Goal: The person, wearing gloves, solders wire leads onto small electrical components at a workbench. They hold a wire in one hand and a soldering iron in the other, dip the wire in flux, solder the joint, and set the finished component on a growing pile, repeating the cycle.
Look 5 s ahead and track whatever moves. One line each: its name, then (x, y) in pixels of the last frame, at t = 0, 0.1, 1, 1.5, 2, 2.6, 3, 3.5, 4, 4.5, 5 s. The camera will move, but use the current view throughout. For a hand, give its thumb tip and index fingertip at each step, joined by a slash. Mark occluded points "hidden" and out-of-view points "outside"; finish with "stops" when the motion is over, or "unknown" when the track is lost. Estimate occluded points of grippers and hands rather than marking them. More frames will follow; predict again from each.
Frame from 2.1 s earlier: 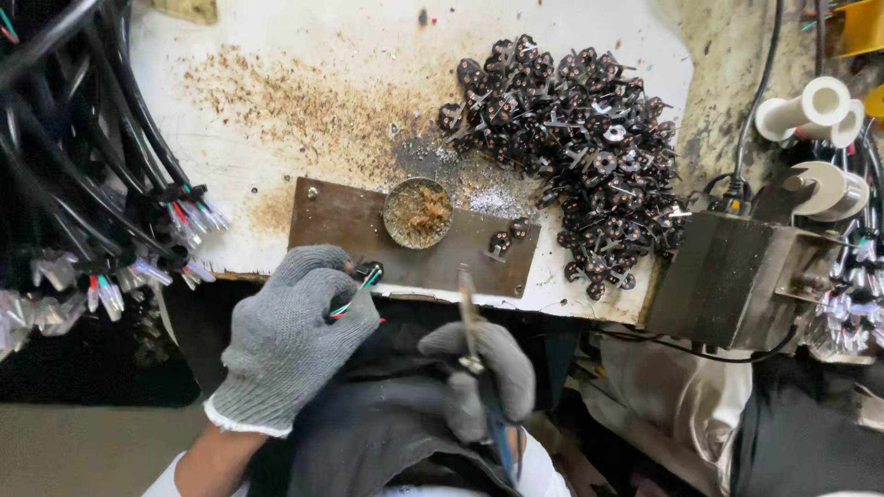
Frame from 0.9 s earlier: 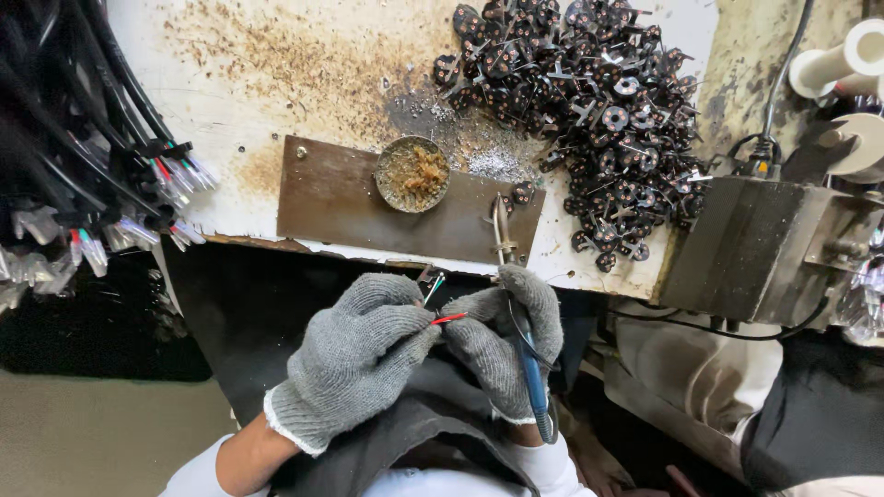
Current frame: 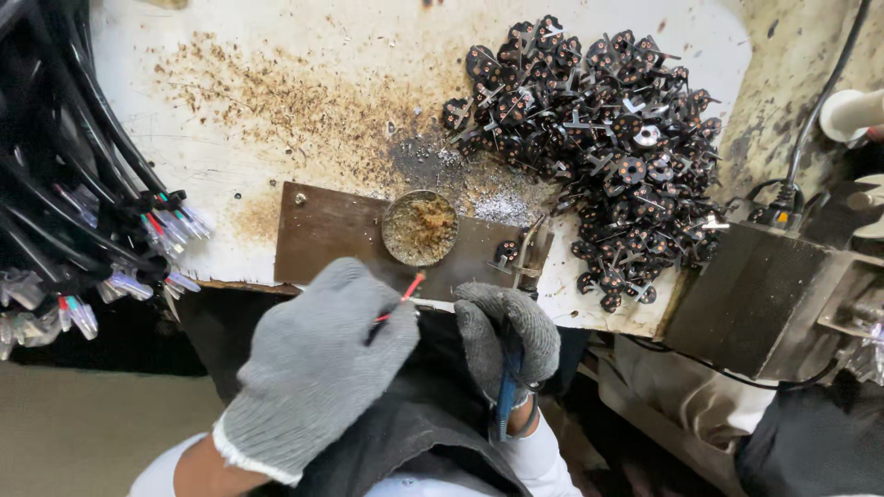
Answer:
blue-handled soldering iron: (515, 338) (501, 343) (461, 338) (464, 326) (455, 326) (452, 330) (448, 333) (448, 330) (510, 360) (496, 369) (503, 368)
black cable with red and green leads: (387, 315) (353, 310) (376, 286) (382, 284) (385, 269) (401, 271) (389, 279) (392, 289) (397, 288) stops
round black socket component: (398, 302) (394, 300) (425, 303) (409, 284) stops
left hand: (410, 292)/(391, 294) (395, 301)/(379, 299) (396, 273)/(382, 276) (393, 288)/(381, 283) (403, 275)/(382, 278) (408, 280)/(387, 284) (399, 286)/(379, 292) (399, 301)/(384, 291) (402, 301)/(385, 296) (405, 309)/(388, 308) (406, 310)/(389, 309)
right hand: (463, 307)/(496, 298) (443, 317)/(465, 301) (404, 311)/(440, 300) (416, 298)/(438, 288) (415, 295)/(428, 285) (418, 296)/(428, 286) (414, 295)/(424, 291) (418, 294)/(429, 297) (464, 322)/(466, 309) (450, 345)/(451, 328) (464, 339)/(466, 320)

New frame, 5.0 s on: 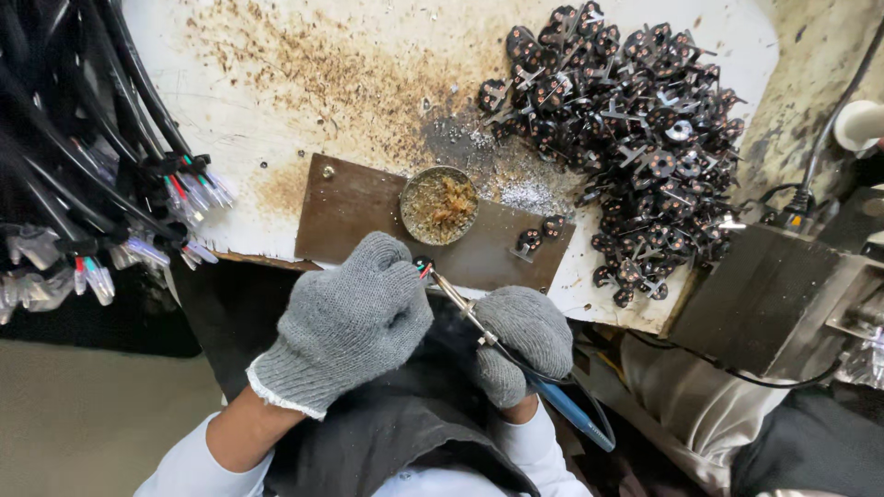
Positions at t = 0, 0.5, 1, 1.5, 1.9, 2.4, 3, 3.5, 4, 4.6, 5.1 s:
blue-handled soldering iron: (514, 359) (522, 357) (516, 360) (507, 360) (505, 358) (514, 335) (516, 335) (532, 337) (571, 313) (549, 303) (473, 311)
black cable with red and green leads: (420, 273) (423, 274) (424, 272) (423, 271) (424, 270) (419, 264) (424, 266) (429, 266) (428, 266) (380, 257) (387, 255)
round black socket component: (424, 264) (427, 266) (427, 266) (425, 264) (426, 264) (424, 257) (429, 260) (434, 261) (433, 263) (387, 253) (392, 252)
round black socket component: (529, 240) (529, 240) (529, 240) (529, 240) (529, 240) (529, 240) (529, 240) (529, 240) (529, 240) (524, 247) (508, 252)
left hand: (423, 295)/(407, 294) (426, 297)/(406, 297) (426, 294)/(408, 296) (429, 300)/(409, 298) (428, 290)/(409, 292) (425, 274)/(401, 276) (425, 280)/(405, 279) (427, 279)/(411, 280) (428, 278)/(413, 280) (384, 271)/(370, 273) (390, 271)/(373, 274)
right hand: (476, 329)/(477, 310) (483, 330)/(486, 310) (471, 344)/(459, 306) (466, 346)/(473, 312) (469, 350)/(475, 313) (476, 322)/(471, 298) (469, 320)/(470, 295) (495, 319)/(491, 295) (568, 284)/(594, 279) (519, 258)/(555, 249) (455, 277)/(470, 257)

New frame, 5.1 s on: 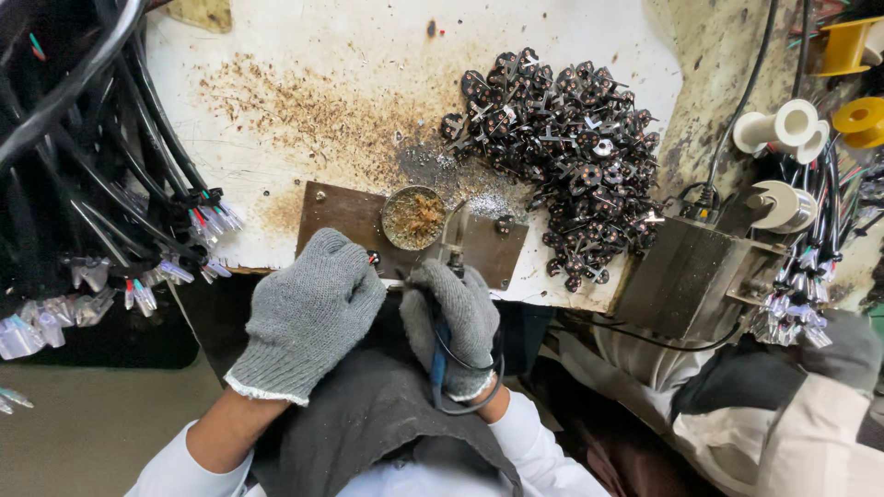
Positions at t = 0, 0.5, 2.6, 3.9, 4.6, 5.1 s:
blue-handled soldering iron: (445, 304) (479, 298) (473, 294) (542, 348) (492, 323) (499, 319)
black cable with red and green leads: (369, 261) (389, 251) hidden hidden hidden hidden
round black socket component: (373, 258) (393, 249) hidden hidden hidden hidden
black cable with red and green leads: hidden hidden hidden (407, 325) (422, 314) (400, 330)
round black socket component: (472, 252) (459, 257) (422, 261) stops
left hand: (372, 274)/(358, 277) (392, 263)/(376, 270) unknown
right hand: (428, 276)/(439, 259) (453, 265)/(476, 245) (452, 259)/(461, 249) (516, 311)/(539, 293) (451, 323)/(499, 279) (443, 320)/(489, 273)

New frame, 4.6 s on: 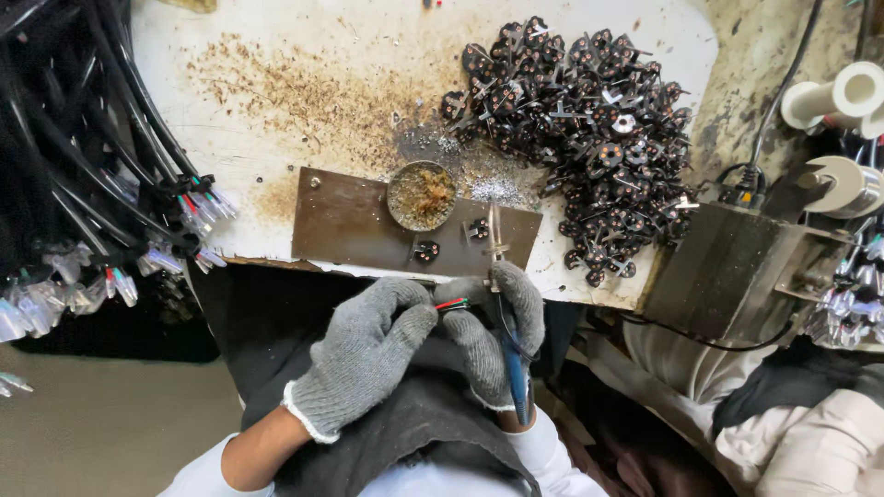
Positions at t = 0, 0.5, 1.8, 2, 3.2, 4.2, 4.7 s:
blue-handled soldering iron: (506, 318) (514, 315) (503, 314) (504, 317) (515, 345) (513, 339) (517, 335)
black cable with red and green leads: (431, 308) (408, 324) (366, 289) (384, 279) (396, 292) (399, 292) (407, 290)
left hand: (426, 316)/(423, 303) (436, 328)/(425, 317) (399, 270)/(389, 264) (404, 267)/(395, 261) (421, 286)/(409, 273) stops
right hand: (462, 317)/(513, 270) (455, 315)/(503, 265) (479, 289)/(494, 262) (474, 300)/(497, 266) (474, 333)/(481, 310) (474, 326)/(479, 303) (467, 339)/(476, 309)

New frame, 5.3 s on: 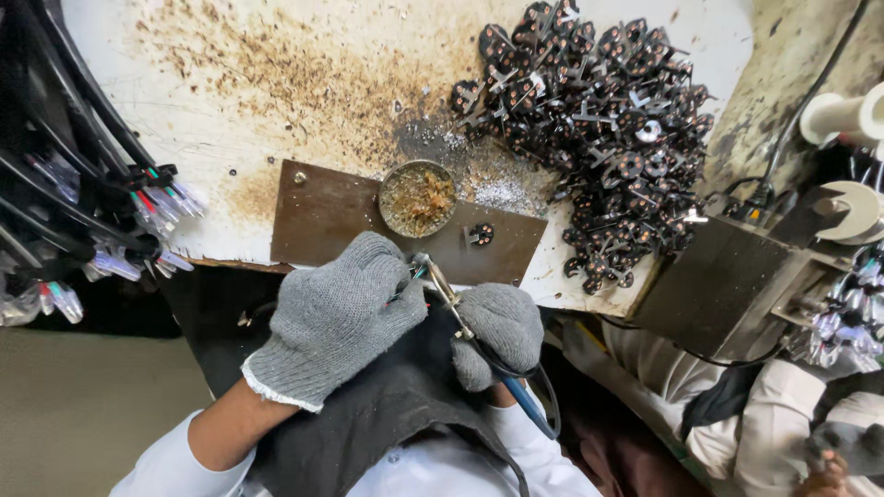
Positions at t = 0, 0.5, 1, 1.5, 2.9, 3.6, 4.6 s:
blue-handled soldering iron: (486, 352) (512, 339) (505, 337) (531, 318) (502, 299) (521, 288) (524, 329)
round black socket component: (481, 235) (481, 235) (481, 235) (481, 235) hidden (460, 261) (497, 237)
right hand: (446, 349)/(462, 310) (458, 325)/(464, 305) (458, 316)/(463, 299) (489, 316)/(487, 299) (450, 280)/(504, 247) (462, 273)/(519, 243) (478, 307)/(485, 290)

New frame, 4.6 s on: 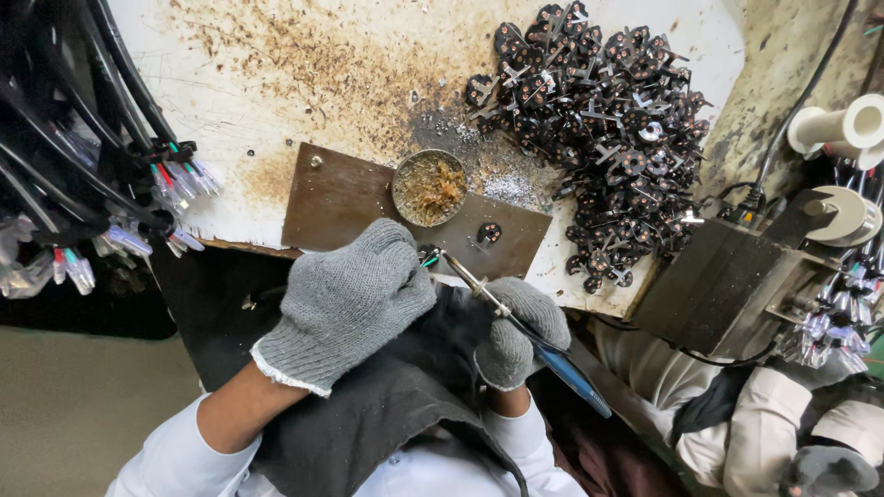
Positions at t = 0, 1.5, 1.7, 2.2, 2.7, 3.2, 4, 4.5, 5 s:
blue-handled soldering iron: (525, 329) (465, 302) (556, 275) (547, 327) (469, 325) (499, 317) (484, 270) (461, 300) (470, 296)
black cable with red and green leads: (421, 266) (337, 278) (343, 275) (410, 280) (407, 293) (420, 302) (380, 239) (407, 275) (397, 262)
round black socket component: (430, 254) (368, 246) (375, 241) (427, 256) (425, 264) (430, 275) (418, 238) (433, 280) (418, 259)
left hand: (425, 279)/(404, 269) (367, 273)/(344, 269) (372, 267)/(349, 266) (421, 274)/(401, 275) (414, 311)/(411, 273) (422, 326)/(418, 302) (425, 244)/(406, 248) (407, 285)/(394, 281) (395, 270)/(387, 257)
right hand: (480, 306)/(486, 290) (457, 261)/(460, 244) (521, 233)/(566, 214) (497, 272)/(503, 278) (434, 314)/(464, 299) (443, 329)/(494, 278) (460, 241)/(463, 226) (398, 290)/(442, 265) (424, 274)/(443, 261)

